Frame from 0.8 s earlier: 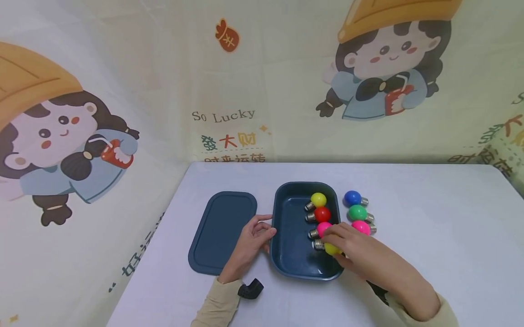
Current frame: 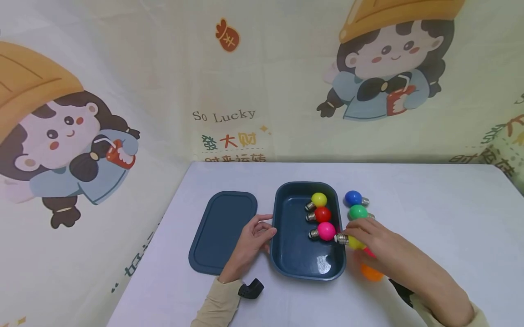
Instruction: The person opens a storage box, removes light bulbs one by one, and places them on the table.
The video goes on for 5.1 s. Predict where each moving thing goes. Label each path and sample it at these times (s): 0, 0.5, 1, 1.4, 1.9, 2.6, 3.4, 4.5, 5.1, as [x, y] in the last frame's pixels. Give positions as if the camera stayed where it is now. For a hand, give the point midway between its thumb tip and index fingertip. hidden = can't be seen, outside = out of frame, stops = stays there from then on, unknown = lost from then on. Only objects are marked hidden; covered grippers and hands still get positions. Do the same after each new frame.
yellow light bulb: [354, 242] [375, 240] [396, 245] [408, 246] [414, 246] [416, 245] stops
right hand: [351, 252] [371, 251] [393, 255] [405, 257] [411, 255] [412, 254] [397, 248] [349, 234] [332, 233]

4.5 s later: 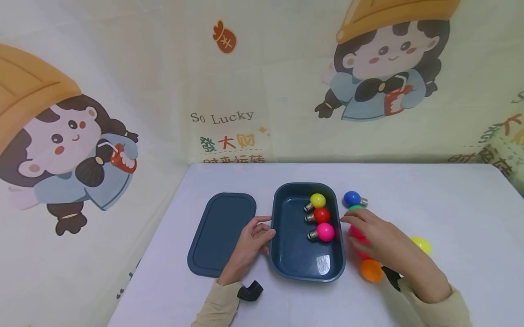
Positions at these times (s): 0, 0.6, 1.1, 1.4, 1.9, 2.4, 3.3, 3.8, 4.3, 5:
pink light bulb: [323, 233] [323, 233] [323, 233] [322, 233] [320, 236] [317, 234] [329, 229] [343, 225] [359, 221] [382, 221]
right hand: [348, 235] [331, 234] [321, 237] [320, 239] [320, 241] [316, 241] [327, 237] [341, 232] [358, 230] [380, 230]

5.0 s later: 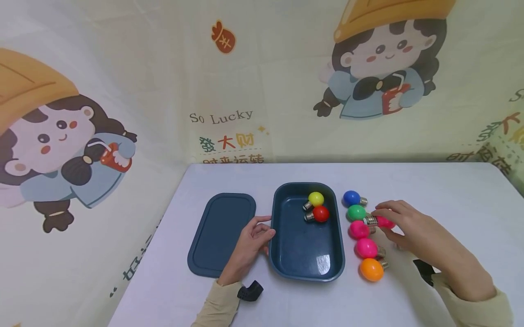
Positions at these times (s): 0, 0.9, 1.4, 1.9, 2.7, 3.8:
pink light bulb: [382, 222] [400, 221] [403, 223] [404, 224] [407, 226] hidden
right hand: [381, 230] [396, 230] [398, 232] [399, 233] [399, 234] [378, 221]

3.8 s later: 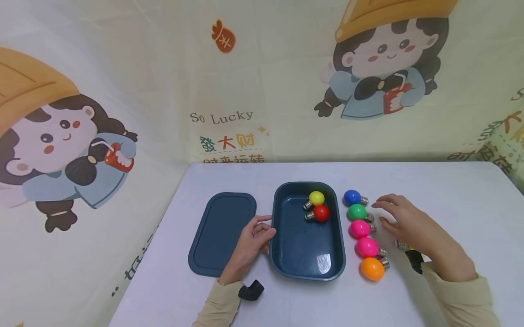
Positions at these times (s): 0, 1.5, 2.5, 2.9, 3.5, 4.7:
red light bulb: [320, 213] [320, 213] [317, 215] [315, 218] [321, 211] [346, 209]
right hand: [379, 220] [330, 215] [315, 220] [315, 223] [321, 217] [345, 217]

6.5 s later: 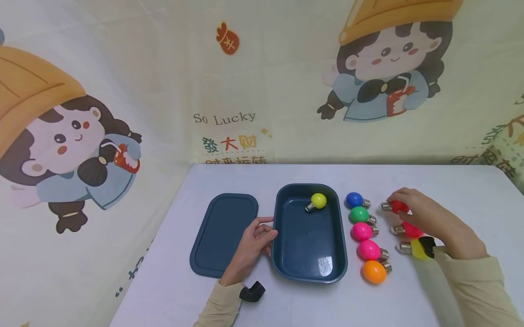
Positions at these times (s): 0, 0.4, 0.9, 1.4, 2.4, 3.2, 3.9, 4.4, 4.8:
right hand: [393, 216] [395, 217] [396, 220] [394, 218] [375, 210] [351, 208] [329, 207] [321, 208] [318, 208]

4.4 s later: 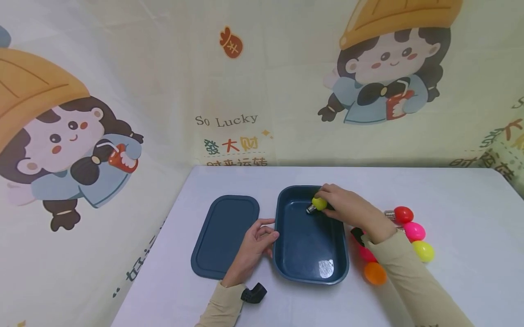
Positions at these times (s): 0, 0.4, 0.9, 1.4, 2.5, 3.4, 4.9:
yellow light bulb: [318, 203] [318, 204] [318, 210] [318, 208] [338, 199] [368, 198] [391, 199]
right hand: [321, 209] [319, 209] [319, 214] [320, 212] [340, 206] [367, 206] [388, 206]

